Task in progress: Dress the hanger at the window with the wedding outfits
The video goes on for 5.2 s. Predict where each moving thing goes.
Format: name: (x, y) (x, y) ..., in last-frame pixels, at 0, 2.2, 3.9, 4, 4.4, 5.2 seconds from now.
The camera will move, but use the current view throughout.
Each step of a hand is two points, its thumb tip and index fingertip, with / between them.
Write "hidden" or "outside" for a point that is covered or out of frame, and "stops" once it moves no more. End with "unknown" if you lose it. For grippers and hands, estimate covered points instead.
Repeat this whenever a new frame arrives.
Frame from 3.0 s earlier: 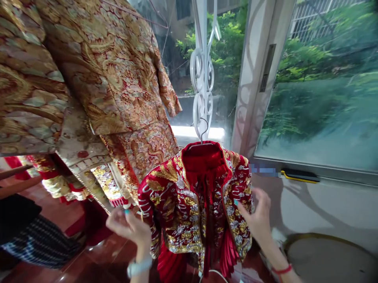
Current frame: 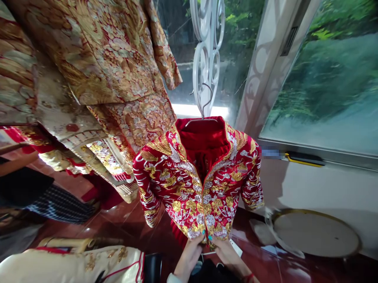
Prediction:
left hand: (205, 235)/(205, 228) (203, 236)/(203, 232) (198, 243)/(191, 239) unknown
right hand: (210, 238)/(205, 227) (212, 237)/(211, 238) (204, 239)/(207, 243) (203, 241)/(206, 245) (197, 228)/(200, 231) (197, 203)/(200, 206)

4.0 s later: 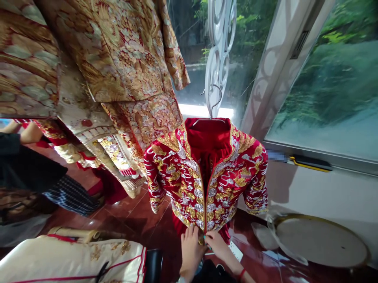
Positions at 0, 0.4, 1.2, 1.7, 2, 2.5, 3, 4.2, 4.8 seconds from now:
right hand: (205, 238)/(209, 243) (200, 225)/(203, 229) (202, 200)/(204, 204) (203, 193)/(207, 200) (204, 171)/(208, 179) (203, 151)/(204, 162) (263, 160)/(268, 148) (249, 152)/(254, 135) (257, 151)/(258, 140)

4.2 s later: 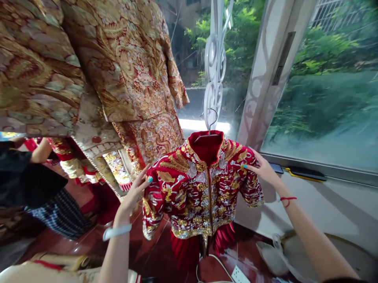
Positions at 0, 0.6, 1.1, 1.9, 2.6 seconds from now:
left hand: (150, 180)/(150, 171) (147, 191)/(145, 185) (176, 214)/(177, 214) (182, 148)/(181, 142) (171, 162)/(164, 153)
right hand: (246, 165)/(249, 148) (254, 163)/(253, 153) (238, 146)/(234, 145) (236, 145)/(231, 144) (250, 156)/(241, 155)

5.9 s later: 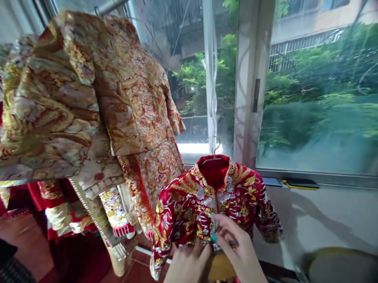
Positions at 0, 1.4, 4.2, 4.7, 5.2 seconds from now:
wooden hanger with black arms: (220, 266) (220, 171) stops
right hand: (216, 236)/(209, 221) (231, 170)/(219, 161) outside (220, 274)/(225, 281) (263, 245)/(269, 250)

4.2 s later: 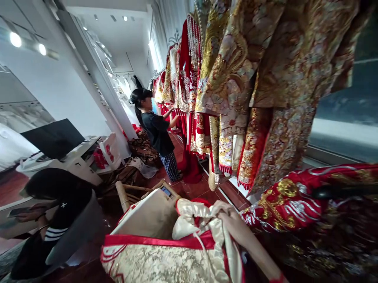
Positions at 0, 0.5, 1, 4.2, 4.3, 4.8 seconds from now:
wooden hanger with black arms: (369, 190) (369, 190) (369, 190) outside outside outside
cream skirt with red trim: (174, 255) outside hidden outside outside outside
right hand: (215, 215)/(214, 220) outside unknown

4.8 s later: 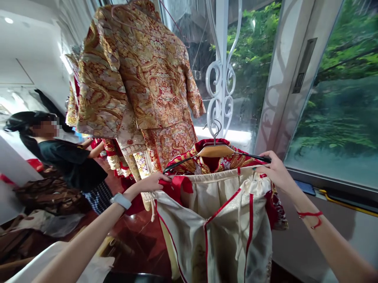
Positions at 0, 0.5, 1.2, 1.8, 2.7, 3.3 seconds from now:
cream skirt with red trim: (213, 228) (211, 225) (211, 227) (213, 225) (218, 214) (218, 213)
left hand: (160, 190)/(170, 188) (158, 183)/(164, 182) (172, 169)/(178, 168) (174, 171)/(179, 163) (177, 170)/(179, 165) (178, 170)/(180, 166)
right hand: (255, 170)/(258, 159) (253, 169)/(258, 159) (257, 170)/(266, 162) (256, 168)/(264, 161) (278, 168)/(267, 147) (289, 189)/(280, 187)

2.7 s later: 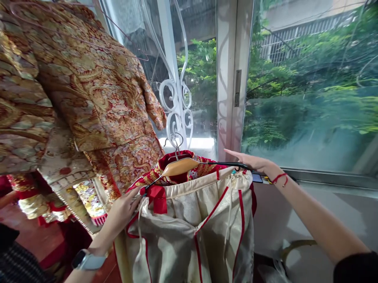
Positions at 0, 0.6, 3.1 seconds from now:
right hand: (234, 171)/(225, 153) (245, 187)/(239, 187) (220, 154)/(213, 159)

